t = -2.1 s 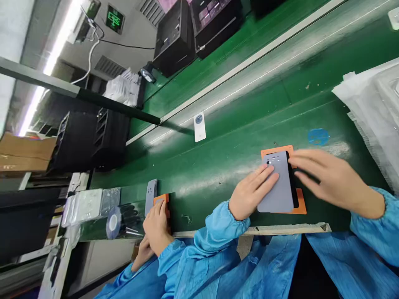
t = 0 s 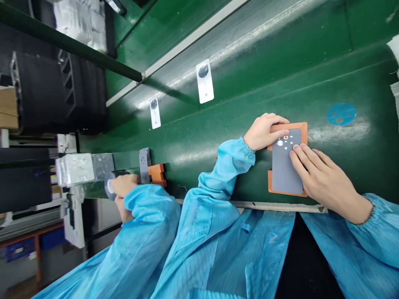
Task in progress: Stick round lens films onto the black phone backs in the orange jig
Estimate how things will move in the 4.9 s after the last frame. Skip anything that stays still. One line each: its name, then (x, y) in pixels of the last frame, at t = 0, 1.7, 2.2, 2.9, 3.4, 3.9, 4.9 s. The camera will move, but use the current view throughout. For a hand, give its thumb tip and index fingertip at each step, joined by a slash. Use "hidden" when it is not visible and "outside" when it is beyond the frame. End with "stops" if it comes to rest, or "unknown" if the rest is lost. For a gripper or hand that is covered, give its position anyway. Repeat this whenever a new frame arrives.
white and grey phone back cover: (287, 161) outside stops
white and grey phone back cover: (204, 81) (195, 49) (207, 69) (234, 111) (213, 98) (251, 108) (282, 128)
round white lens film: hidden hidden hidden (319, 157) (285, 140) (279, 145) hidden
left hand: (287, 131)/(287, 123) (239, 57)/(218, 45) unknown

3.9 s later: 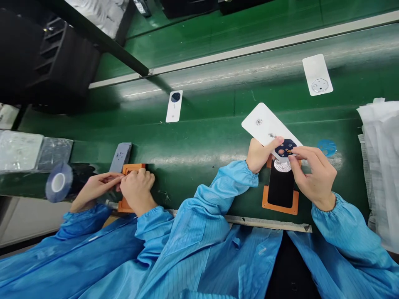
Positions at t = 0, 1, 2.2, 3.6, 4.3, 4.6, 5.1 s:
white and grey phone back cover: (271, 133) (289, 152) (299, 157) (285, 181) (283, 181) (283, 177) (293, 183)
left hand: (283, 135)/(280, 141) (293, 159)/(296, 157) (299, 168)/(302, 151) (273, 178)/(281, 170) (270, 177)/(278, 170) (270, 184)/(280, 175) (274, 184)/(281, 152)
right hand: (292, 157)/(291, 153) (303, 153)/(300, 153) (303, 153)/(298, 154) (303, 184)/(288, 177) (296, 179)/(285, 168) (295, 187)/(284, 168) (299, 188)/(289, 178)

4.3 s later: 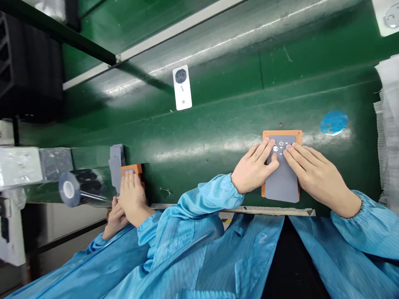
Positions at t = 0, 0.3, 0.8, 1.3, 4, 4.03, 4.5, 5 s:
white and grey phone back cover: (282, 169) (278, 164) (289, 182) (339, 182) (250, 38) stops
white and grey phone back cover: (182, 87) (182, 87) (182, 87) (182, 87) (254, 108) (255, 108) (264, 99) (293, 107)
round white lens film: hidden hidden hidden hidden (281, 153) (280, 152) (273, 152) (274, 157)
left hand: (268, 164)/(276, 157) (268, 172)/(278, 162) (270, 175)/(277, 137) (334, 181)/(330, 167) unknown
right hand: (296, 165)/(283, 154) (295, 173)/(281, 154) (299, 177)/(287, 168) (345, 155)/(352, 155) (295, 159)/(287, 156) (292, 158)/(282, 155) (283, 158)/(278, 154) unknown

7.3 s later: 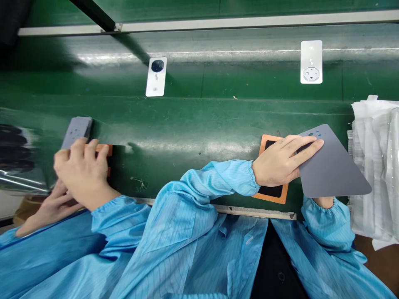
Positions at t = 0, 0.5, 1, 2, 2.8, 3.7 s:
white and grey phone back cover: (329, 162) (317, 153) (299, 160) (273, 171) (272, 183) (310, 177)
left hand: (305, 165)/(328, 146) (302, 157)/(315, 149) unknown

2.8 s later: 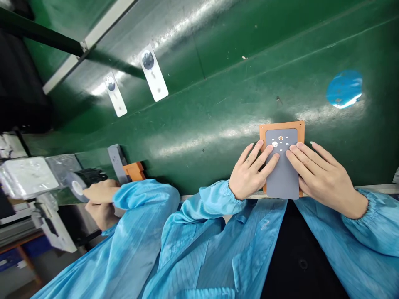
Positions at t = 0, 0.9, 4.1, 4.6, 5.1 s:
white and grey phone back cover: (282, 164) (334, 144) outside stops
white and grey phone back cover: (153, 73) (153, 73) (189, 45) (259, 14) (314, 115)
round white lens film: hidden hidden (281, 149) (285, 161) (285, 161)
left hand: (265, 169)/(279, 156) (310, 167)/(303, 160) (200, 56)/(178, 45) outside (352, 149)/(317, 137)
right hand: (298, 170)/(282, 154) (342, 148)/(318, 148) (290, 153)/(276, 155) (323, 141)/(313, 133) (300, 149)/(302, 139)

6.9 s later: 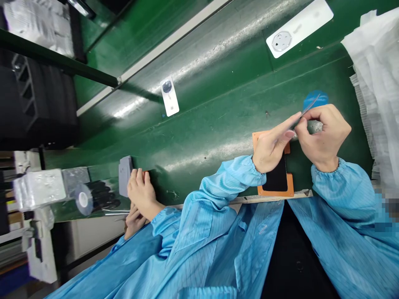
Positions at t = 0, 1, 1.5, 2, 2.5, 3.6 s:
white and grey phone back cover: (302, 116) (272, 167) (274, 165) (274, 164) (274, 165) (304, 151)
right hand: (306, 118)/(305, 122) (289, 165)/(271, 159) (288, 162)/(271, 149) (287, 171)/(270, 156) (287, 173)/(272, 156) (299, 150)/(290, 144)

